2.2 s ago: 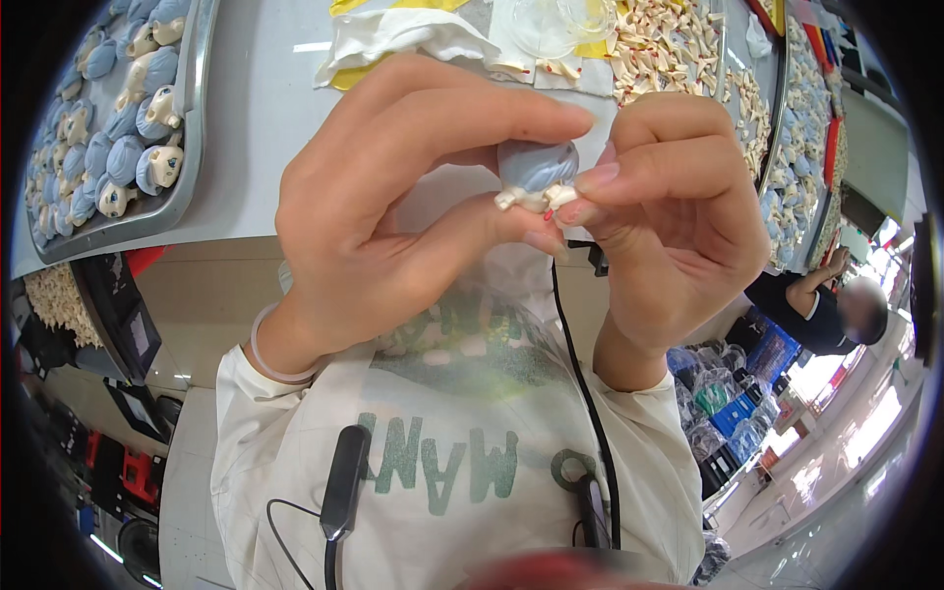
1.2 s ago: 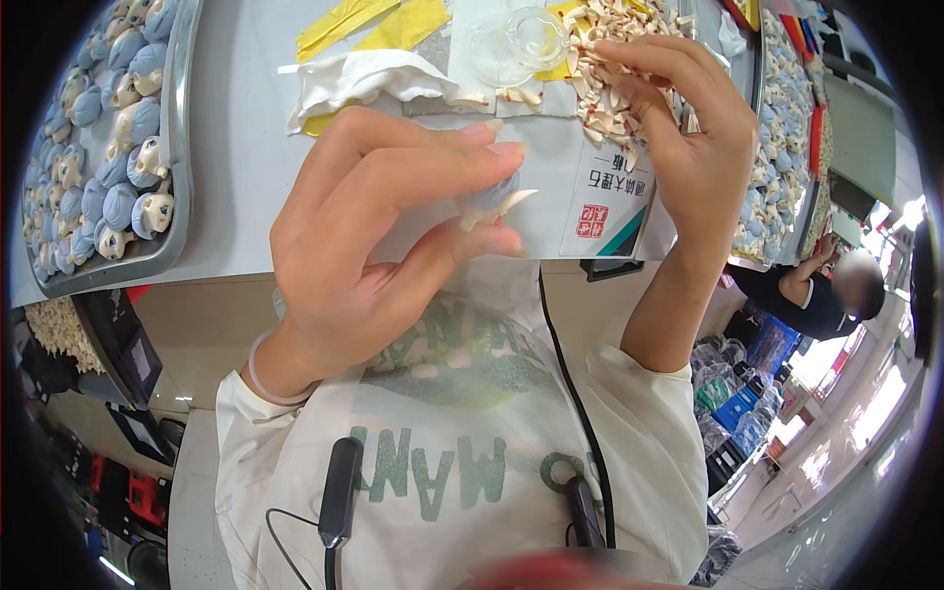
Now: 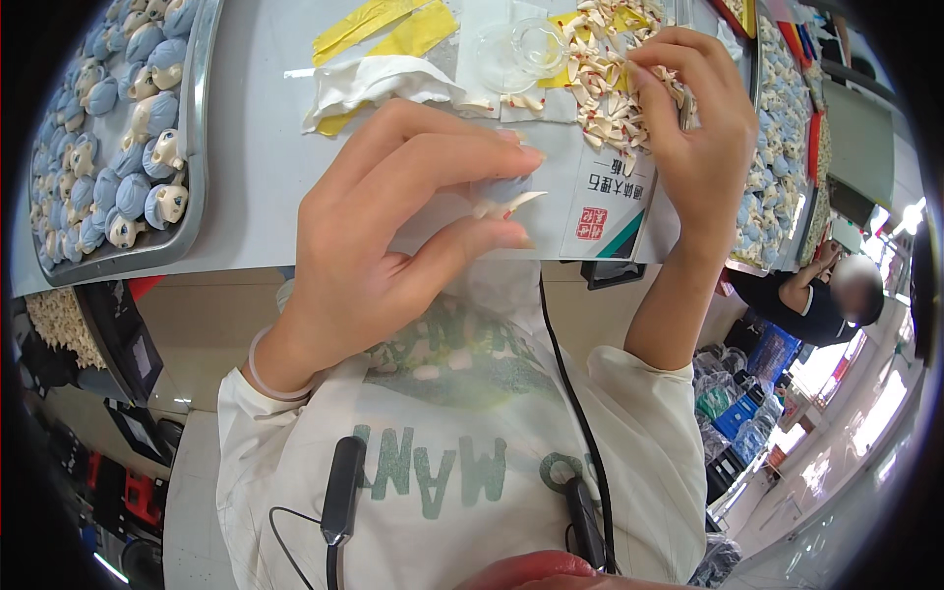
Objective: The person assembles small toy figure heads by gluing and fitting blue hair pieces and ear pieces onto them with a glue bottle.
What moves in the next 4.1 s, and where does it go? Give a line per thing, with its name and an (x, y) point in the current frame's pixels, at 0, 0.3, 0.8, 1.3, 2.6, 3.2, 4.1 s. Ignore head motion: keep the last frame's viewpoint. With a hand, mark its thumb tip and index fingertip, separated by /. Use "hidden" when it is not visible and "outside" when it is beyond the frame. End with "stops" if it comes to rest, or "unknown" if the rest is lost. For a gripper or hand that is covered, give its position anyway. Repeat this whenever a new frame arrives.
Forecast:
blue-haired toy head: (500, 196) (492, 172) (429, 177) (445, 186) (443, 156) (437, 168) (415, 141)
pointed cream ear piece: hidden hidden (709, 134) (693, 113) (544, 39) (494, 181) (455, 144)
left hand: (502, 233)/(507, 157) (494, 223)/(503, 138) (474, 226)/(448, 147) (474, 227)/(461, 163) (468, 232)/(449, 110) (450, 269)/(431, 113) (382, 190)/(429, 60)
right hand: (651, 69)/(645, 53) (716, 101)/(723, 77) (719, 149)/(708, 117) (688, 132)/(703, 87) (586, 30)/(578, 14) (492, 178)/(528, 141) (509, 208)/(546, 126)

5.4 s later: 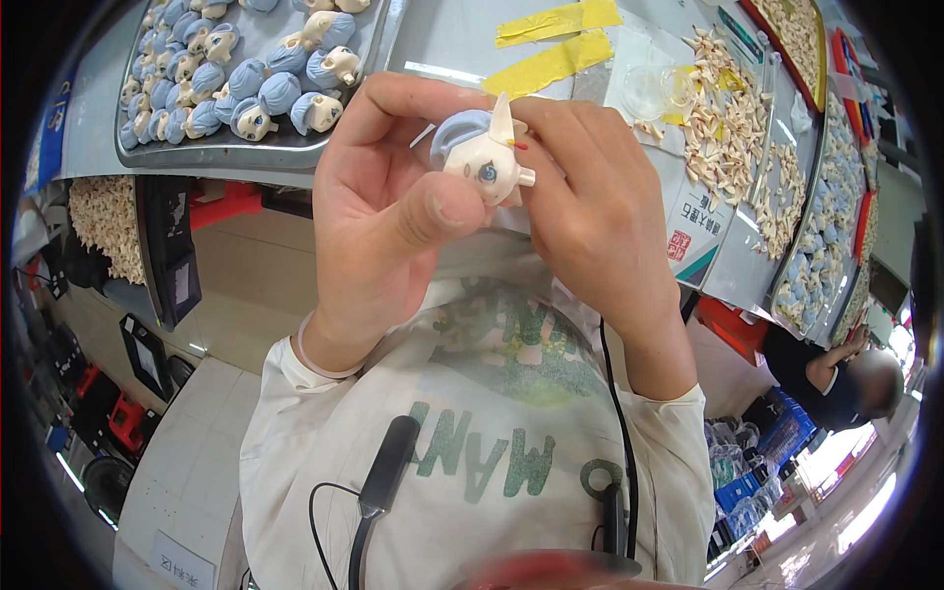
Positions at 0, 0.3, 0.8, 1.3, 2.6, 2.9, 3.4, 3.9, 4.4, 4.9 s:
blue-haired toy head: (476, 156) (500, 163) (790, 207) (828, 245) hidden hidden hidden hidden hidden hidden
pointed cream ear piece: (503, 122) (526, 147) hidden hidden hidden hidden hidden hidden hidden hidden
left hand: (452, 203)/(470, 77) (520, 237)/(473, 90) (449, 131)/(419, 30) (285, 30)/outside (250, 9)/outside (265, 7)/outside (270, 6)/outside (258, 34)/(253, 1) (207, 64)/(220, 29) (207, 58)/(202, 36)
right hand: (526, 175)/(529, 152) (554, 173)/(551, 121) (781, 220)/(798, 189) (830, 246)/(832, 239) (825, 257)/(836, 248) (828, 268)/(843, 263) (817, 252)/(828, 239) (802, 231)/(808, 224) (788, 222)/(793, 218) (797, 228)/(802, 222)

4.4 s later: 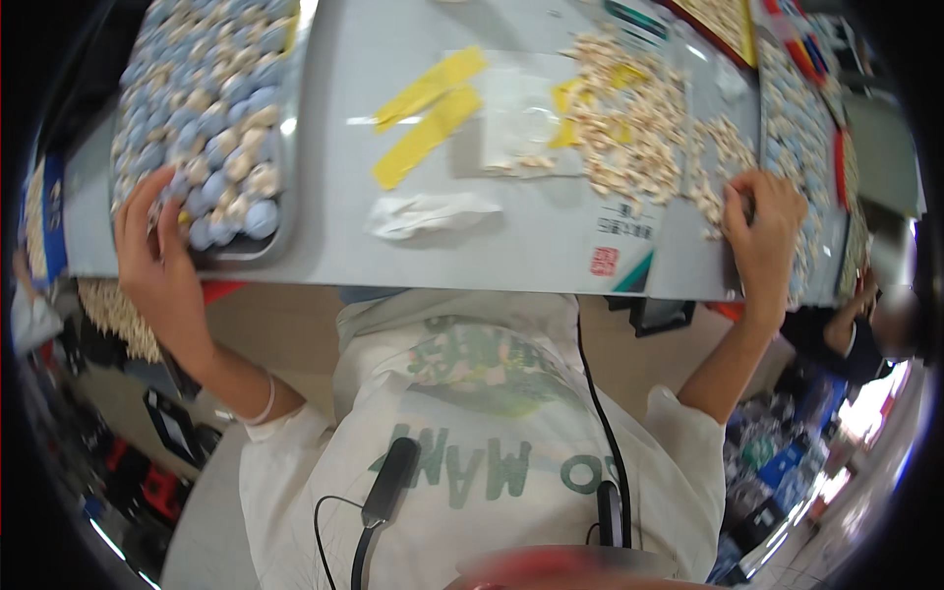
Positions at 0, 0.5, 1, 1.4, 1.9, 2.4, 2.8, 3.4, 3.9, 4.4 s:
blue-haired toy head: (173, 189) (163, 195) (157, 196) (353, 241) (446, 209) (417, 180) (483, 240) (487, 212) stops
crumpled white tissue: (432, 215) (432, 215) (432, 215) (432, 215) (405, 170) (374, 119) (354, 136) stops
small pile of cream ear pieces: (718, 162) (718, 162) (718, 162) (718, 162) (718, 162) (718, 162) (718, 162) (724, 164) (728, 144) (722, 179)
pointed cream ear piece: hidden hidden hidden hidden (693, 272) (693, 259) (709, 235) hidden hidden hidden
left hand: (172, 191)/(175, 161) (170, 187)/(163, 167) (164, 192)/(150, 167) (350, 284)/(347, 210) (465, 230)/(470, 193) (438, 186)/(426, 147) (498, 270)/(487, 223) (498, 243)/(494, 197) stops
right hand: (741, 201)/(745, 196) (752, 205)/(756, 198) (745, 207)/(746, 189) (771, 207)/(770, 192) (711, 285)/(720, 267) (702, 261)/(712, 259) (715, 258)/(722, 254) (727, 230)/(723, 219) (741, 184)/(737, 171) (744, 148)/(746, 135)

